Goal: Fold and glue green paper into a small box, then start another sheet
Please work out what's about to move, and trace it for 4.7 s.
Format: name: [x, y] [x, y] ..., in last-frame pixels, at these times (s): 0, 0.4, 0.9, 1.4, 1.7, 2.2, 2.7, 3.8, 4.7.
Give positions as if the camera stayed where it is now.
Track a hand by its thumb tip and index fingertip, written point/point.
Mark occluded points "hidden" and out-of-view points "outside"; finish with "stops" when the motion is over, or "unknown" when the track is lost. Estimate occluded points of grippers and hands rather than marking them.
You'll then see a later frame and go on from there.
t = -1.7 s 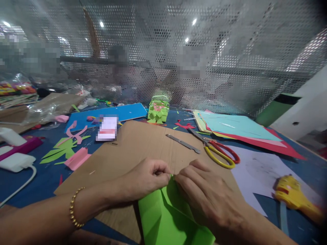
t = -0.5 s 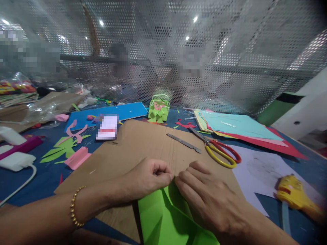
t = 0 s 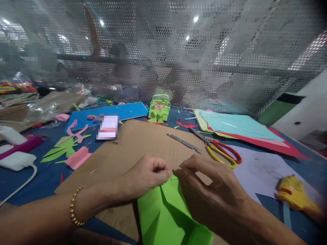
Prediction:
folded green paper box: [168, 215] [167, 218] [167, 217] [175, 199] [181, 177] [177, 177] [175, 177] [178, 179] [167, 206]
left hand: [172, 175]/[168, 184] [172, 179]/[170, 188] [171, 177]/[167, 187] [162, 140]/[170, 158] [173, 155]/[173, 163] [170, 155]/[167, 165] [167, 154]/[166, 159] [165, 153]/[165, 150] [179, 173]/[174, 175]
right hand: [186, 171]/[187, 182] [178, 178]/[183, 191] [177, 172]/[188, 190] [187, 162]/[191, 173] [193, 152]/[196, 161] [191, 153]/[194, 162] [189, 155]/[188, 161] [188, 155]/[188, 162] [177, 176]/[178, 181]

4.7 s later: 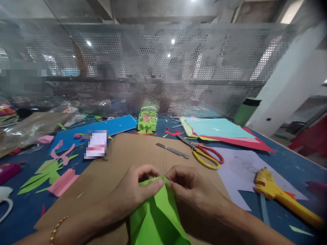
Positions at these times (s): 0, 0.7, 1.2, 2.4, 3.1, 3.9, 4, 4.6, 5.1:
folded green paper box: [156, 216] [155, 218] [155, 222] [155, 224] stops
left hand: [164, 181]/[161, 184] [161, 181]/[160, 188] [163, 186]/[163, 193] [163, 187]/[164, 196] [163, 188]/[164, 196] [163, 186]/[163, 197] [163, 188]/[164, 197] stops
right hand: [163, 184]/[166, 189] [167, 182]/[166, 188] [174, 195]/[166, 195] [173, 196]/[166, 199] [175, 199]/[165, 199] [174, 202]/[165, 202] [174, 200]/[165, 202] [175, 200]/[163, 199] [173, 202]/[168, 208]

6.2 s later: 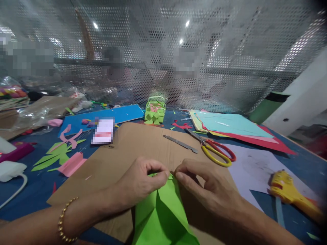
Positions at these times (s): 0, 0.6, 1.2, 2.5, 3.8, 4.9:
folded green paper box: [161, 214] [161, 218] [161, 221] [161, 218] [161, 222] [170, 183]
left hand: [168, 175]/[166, 186] [169, 180]/[169, 190] [172, 175]/[163, 188] [173, 177]/[170, 187] [176, 181]/[169, 191] [172, 164]/[171, 167]
right hand: [177, 173]/[179, 185] [176, 180]/[181, 191] [175, 183]/[175, 191] [176, 180]/[184, 192] [173, 182]/[185, 198] [191, 159]/[192, 170]

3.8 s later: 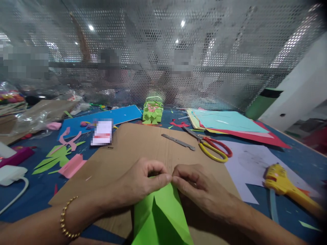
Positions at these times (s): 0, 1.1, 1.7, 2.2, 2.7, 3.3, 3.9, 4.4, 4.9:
folded green paper box: [159, 216] [168, 180] [167, 184] [167, 181] [174, 203] [176, 208] [166, 193] [174, 204] [174, 206]
left hand: [173, 177]/[167, 187] [169, 161]/[169, 164] [171, 164]/[168, 167] [169, 162]/[164, 165] [179, 193]/[175, 200] [178, 187]/[171, 196] [169, 157]/[161, 168] [176, 173]/[164, 186] [177, 177]/[165, 193]
right hand: [171, 178]/[182, 193] [188, 156]/[189, 166] [182, 155]/[189, 166] [182, 158]/[191, 168] [182, 155]/[186, 172] [176, 167]/[183, 183] [180, 174]/[172, 172] [177, 172]/[178, 181] [180, 170]/[175, 168]

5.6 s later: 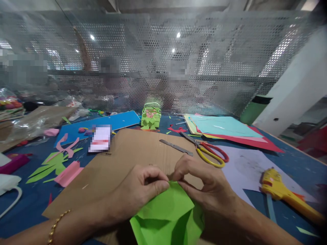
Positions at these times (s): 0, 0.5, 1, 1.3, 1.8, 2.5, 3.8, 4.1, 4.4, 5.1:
folded green paper box: [169, 216] [166, 217] [165, 218] [162, 220] [163, 220] [165, 219] [166, 221] [165, 226] [164, 226] [163, 216]
left hand: [170, 184]/[169, 193] [170, 184]/[171, 192] [171, 188]/[174, 194] [172, 188]/[173, 192] [172, 189]/[171, 192] [172, 186]/[174, 192] [171, 197]/[168, 191] [167, 203]/[169, 199] [166, 203]/[167, 201] [168, 188]/[167, 185]
right hand: [175, 180]/[175, 185] [177, 181]/[175, 188] [177, 188]/[177, 193] [178, 193]/[180, 200] [178, 191]/[184, 195] [177, 191]/[180, 193] [172, 190]/[173, 195] [172, 193]/[172, 200] [174, 194]/[172, 200] [175, 185]/[176, 194]

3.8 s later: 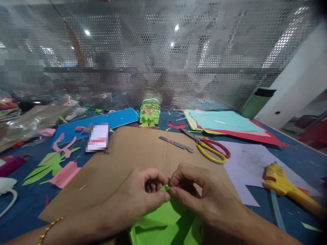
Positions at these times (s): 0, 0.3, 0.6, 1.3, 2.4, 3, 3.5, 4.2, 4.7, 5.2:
folded green paper box: [166, 222] [165, 226] [164, 227] [163, 216] [166, 218] [164, 234] [162, 240] [163, 228] [169, 222] [170, 216]
left hand: [171, 197]/[169, 190] [167, 202]/[169, 198] [166, 202]/[167, 200] [168, 187]/[167, 184] [173, 187]/[171, 190] [177, 207]/[172, 207] [178, 210]/[174, 215] [171, 190]/[167, 200] [173, 195]/[173, 192] [165, 185]/[169, 175]
right hand: [172, 189]/[173, 194] [172, 192]/[172, 199] [174, 193]/[172, 200] [175, 184]/[176, 193] [173, 178]/[179, 190] [181, 202]/[180, 211] [181, 216]/[185, 219] [176, 189]/[179, 200] [181, 193]/[183, 198] [178, 191]/[182, 202]

